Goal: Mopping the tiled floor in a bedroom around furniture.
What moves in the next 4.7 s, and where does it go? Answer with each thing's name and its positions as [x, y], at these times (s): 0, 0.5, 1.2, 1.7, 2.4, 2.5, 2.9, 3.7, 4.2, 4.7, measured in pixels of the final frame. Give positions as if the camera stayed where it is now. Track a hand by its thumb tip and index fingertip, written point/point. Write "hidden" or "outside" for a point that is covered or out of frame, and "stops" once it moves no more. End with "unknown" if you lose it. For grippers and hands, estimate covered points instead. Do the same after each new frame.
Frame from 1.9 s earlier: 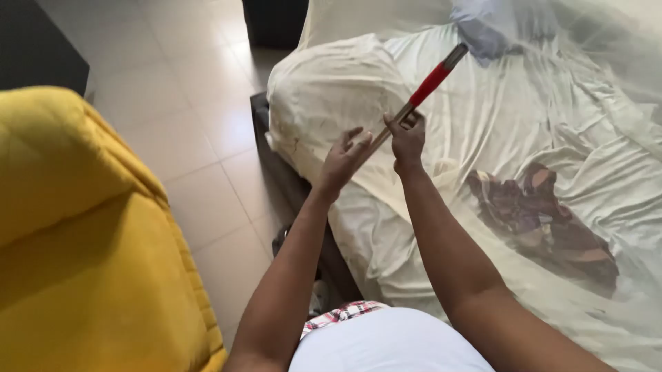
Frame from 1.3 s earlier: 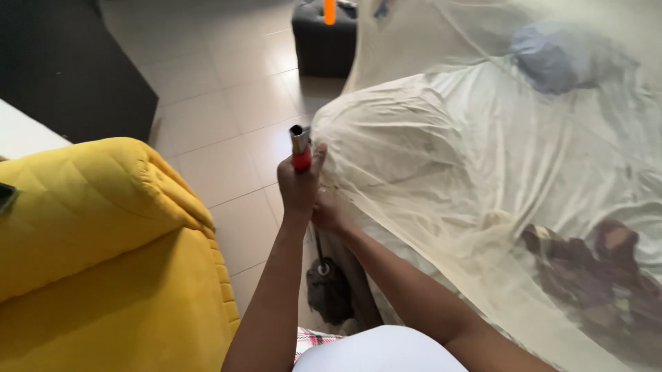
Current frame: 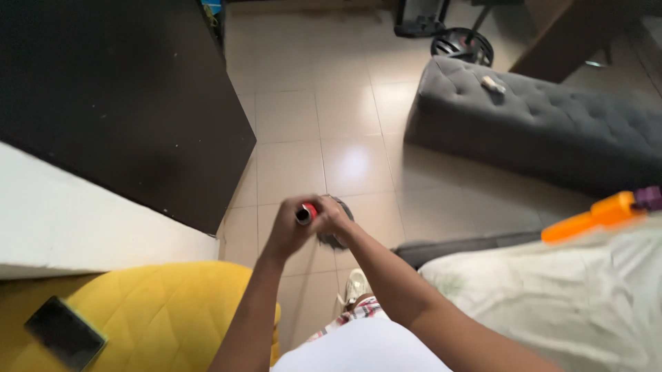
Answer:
grey string mop with red-grip metal handle: [322, 217] [326, 162] [319, 68] [327, 10] outside outside outside outside outside outside
left hand: [330, 212]/[322, 212] [340, 131]/[328, 144] [320, 49]/[314, 51] outside outside outside outside outside [358, 10]/[353, 15] [339, 32]/[336, 32]
right hand: [313, 213]/[313, 209] [312, 163]/[316, 158] [321, 89]/[323, 88] [327, 40]/[324, 38] outside outside outside outside outside outside

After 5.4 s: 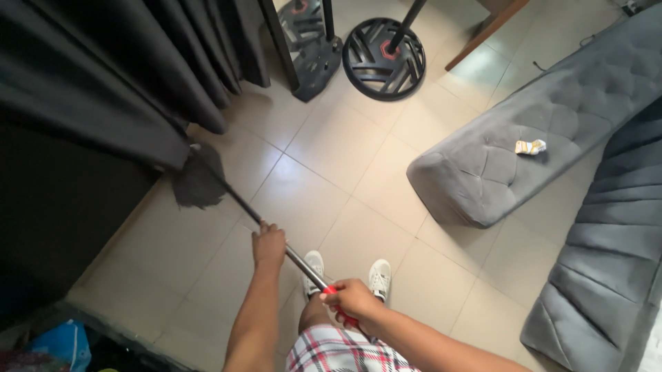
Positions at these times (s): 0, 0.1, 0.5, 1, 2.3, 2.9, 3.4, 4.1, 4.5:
grey string mop with red-grip metal handle: [269, 229] [274, 222] [296, 197] [293, 203] [287, 257] [275, 255] [270, 266] [253, 256] [255, 261]
left hand: [285, 241]/[280, 237] [291, 235]/[287, 229] [299, 198]/[298, 189] [316, 207]/[307, 203] [301, 250]/[302, 253] [286, 254]/[283, 256] [278, 271]/[269, 262] [255, 261]/[242, 256] [259, 264]/[248, 256]
right hand: [321, 299]/[325, 301] [322, 294]/[324, 299] [329, 248]/[327, 255] [362, 234]/[372, 233] [379, 264]/[393, 258] [312, 254]/[314, 252] [326, 277]/[325, 266] [298, 253]/[293, 249] [301, 264]/[294, 254]

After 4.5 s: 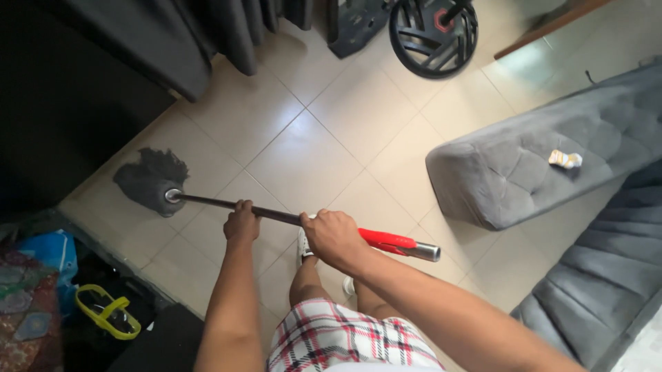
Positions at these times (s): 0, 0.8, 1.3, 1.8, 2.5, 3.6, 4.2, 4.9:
grey string mop with red-grip metal handle: [261, 212] [244, 240] [265, 241] [240, 255] [190, 351] outside [173, 371] [144, 293]
left hand: [262, 216]/[251, 204] [262, 241]/[249, 230] [282, 232]/[271, 238] [265, 258]/[248, 247] [203, 361]/[173, 355] outside outside [134, 361]/[149, 343]
right hand: [313, 226]/[307, 213] [302, 255]/[290, 239] [317, 245]/[321, 247] [297, 266]/[305, 265] [220, 352]/[191, 352] outside/[191, 367] [194, 348]/[194, 344] [169, 285]/[173, 268]

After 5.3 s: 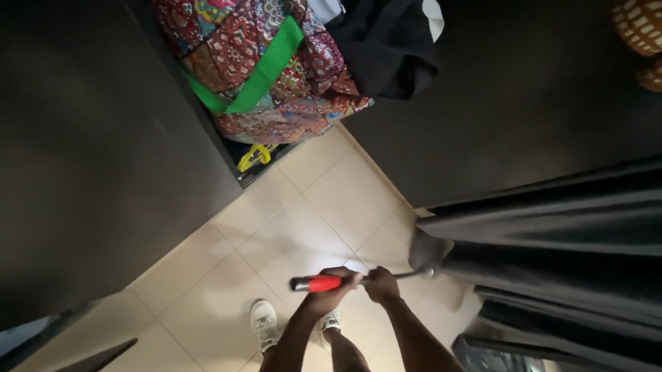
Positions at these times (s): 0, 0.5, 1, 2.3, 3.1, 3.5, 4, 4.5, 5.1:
grey string mop with red-grip metal handle: [374, 277] [335, 233] [285, 216] [229, 310] [333, 204] [297, 209] [210, 279] [151, 325] [138, 302]
left hand: [357, 278]/[357, 281] [321, 244]/[318, 253] [281, 250]/[279, 253] outside [319, 205]/[318, 213] [315, 202]/[312, 218] [192, 278]/[175, 287] [69, 329]/[84, 344] [108, 290]/[104, 302]
right hand: [362, 280]/[368, 281] [321, 232]/[328, 234] [275, 219]/[281, 220] [219, 324]/[228, 319] [315, 204]/[325, 205] [277, 206]/[284, 206] [192, 286]/[195, 284] [137, 341]/[143, 323] [116, 319]/[120, 303]

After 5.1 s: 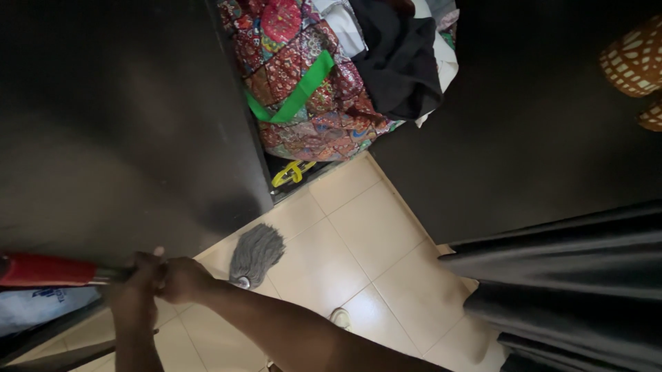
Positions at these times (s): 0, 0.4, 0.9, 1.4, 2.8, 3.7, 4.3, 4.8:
grey string mop with red-grip metal handle: [174, 278] [180, 275] [173, 301] [200, 287] [318, 287] [325, 299] [313, 261] [325, 253]
left hand: [156, 256]/[151, 266] [172, 263]/[161, 264] [155, 297]/[160, 298] [172, 295]/[173, 289] [297, 302]/[294, 282] [303, 350]/[305, 341] [288, 296]/[295, 286] [291, 302]/[296, 273]
right hand: [152, 294]/[157, 282] [164, 286]/[166, 272] [164, 315]/[166, 307] [198, 298]/[190, 297] [313, 282]/[306, 282] [306, 296]/[307, 298] [298, 253]/[295, 256] [312, 254]/[320, 251]

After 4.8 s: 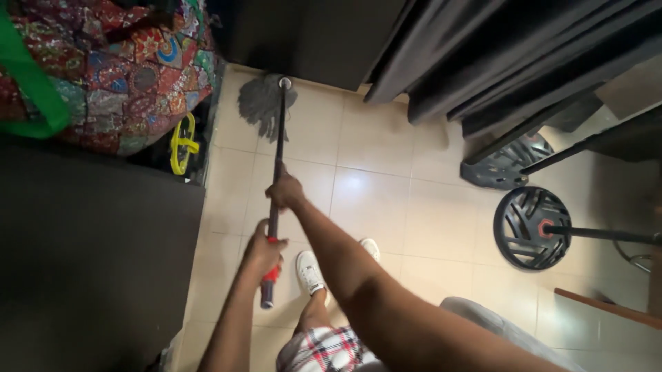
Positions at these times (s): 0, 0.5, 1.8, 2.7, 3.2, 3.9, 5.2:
grey string mop with red-grip metal handle: [277, 182] [265, 183] [355, 212] [252, 205] [297, 215] [357, 205] [350, 157]
left hand: [286, 241]/[269, 219] [265, 248]/[253, 226] [315, 250]/[313, 236] [219, 276]/[212, 274] [312, 274]/[307, 270] [349, 226]/[346, 226] [372, 161]/[361, 170]
right hand: [271, 192]/[274, 184] [263, 205]/[259, 195] [327, 222]/[337, 220] [235, 232]/[241, 227] [299, 236]/[292, 231] [369, 234]/[365, 231] [391, 192]/[364, 169]

